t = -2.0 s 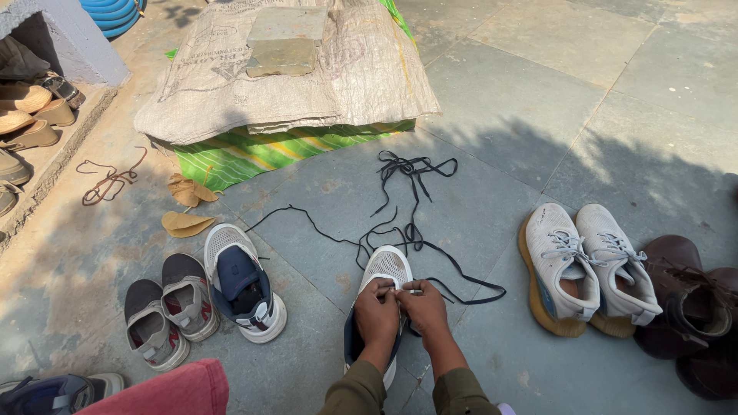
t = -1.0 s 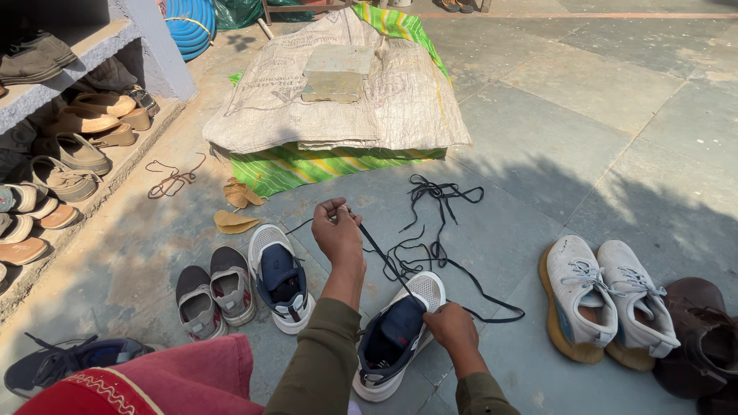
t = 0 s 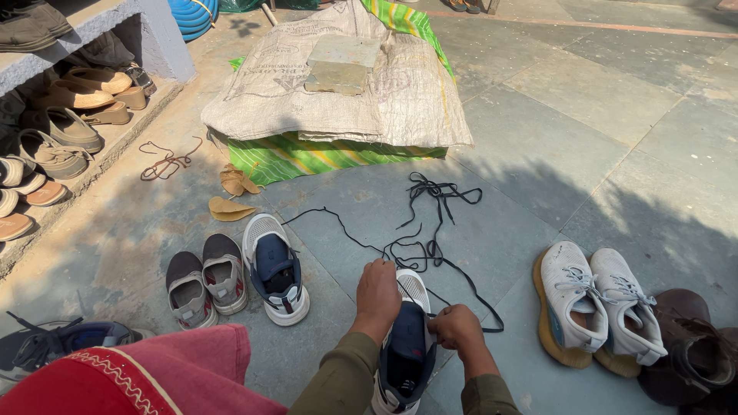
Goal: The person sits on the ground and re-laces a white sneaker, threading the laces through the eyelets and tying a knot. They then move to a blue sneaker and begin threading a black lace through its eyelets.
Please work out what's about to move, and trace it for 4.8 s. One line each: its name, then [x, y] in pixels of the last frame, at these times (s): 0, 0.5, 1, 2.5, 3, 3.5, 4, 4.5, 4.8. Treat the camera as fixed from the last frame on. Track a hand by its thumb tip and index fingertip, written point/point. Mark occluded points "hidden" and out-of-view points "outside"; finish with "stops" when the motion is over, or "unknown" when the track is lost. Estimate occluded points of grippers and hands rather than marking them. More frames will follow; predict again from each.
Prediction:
black shoelace: [415, 300] [407, 273] [433, 297] [412, 292] stops
left hand: [388, 284]/[391, 276] [404, 244]/[404, 243] [422, 260]/[427, 242] [403, 321]/[401, 314] [399, 325]/[398, 312] [397, 326]/[397, 310] [394, 324]/[397, 297] [395, 324]/[398, 298] [396, 325]/[402, 292]
right hand: [432, 328]/[435, 330] [423, 302]/[429, 296] [425, 271]/[422, 261] [416, 317]/[416, 317] [421, 318]/[420, 320] [413, 327]/[413, 321] [416, 332]/[414, 326] [411, 328]/[414, 322] [411, 328]/[415, 324]

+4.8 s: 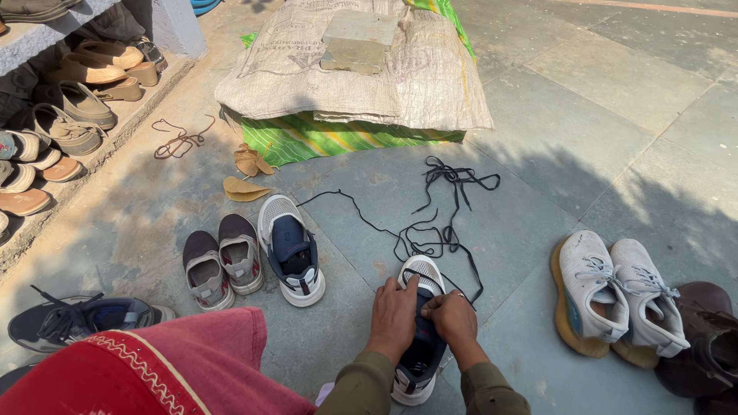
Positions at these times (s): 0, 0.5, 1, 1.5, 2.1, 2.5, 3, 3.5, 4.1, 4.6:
black shoelace: [430, 278] [406, 260] [390, 296] [406, 272] [390, 274] [419, 291] [406, 271] [422, 282] [431, 289] [444, 279]
left hand: [410, 307]/[416, 275] [377, 235]/[380, 217] [394, 230]/[390, 228] [404, 260]/[401, 258] [366, 242]/[378, 252] [417, 295]/[412, 299] [401, 274]/[406, 272] [404, 277]/[406, 262] [430, 273]/[428, 282] [430, 296]/[437, 287]
right hand: [424, 311]/[427, 306] [436, 310]/[443, 283] [431, 313]/[441, 287] [438, 311]/[443, 293] [441, 309]/[441, 292] [444, 316]/[439, 295] [450, 288]/[443, 277] [430, 304]/[431, 300] [435, 290]/[437, 285] [457, 252]/[449, 259]

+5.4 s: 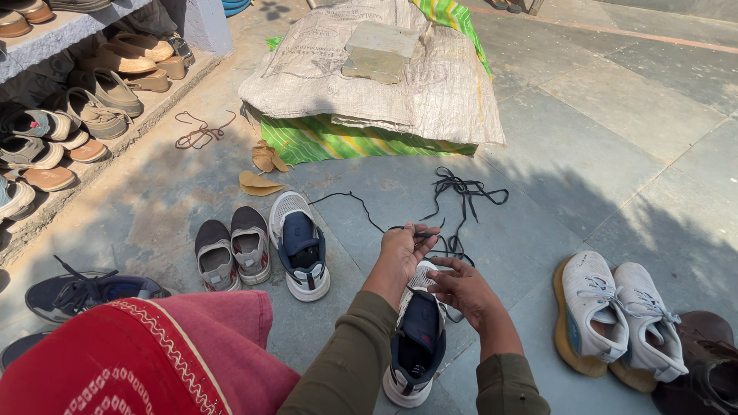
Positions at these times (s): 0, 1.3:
black shoelace: [429, 237] [415, 278]
left hand: [407, 221]/[424, 226] [406, 296]/[405, 290]
right hand: [434, 273]/[433, 265] [423, 287]/[420, 286]

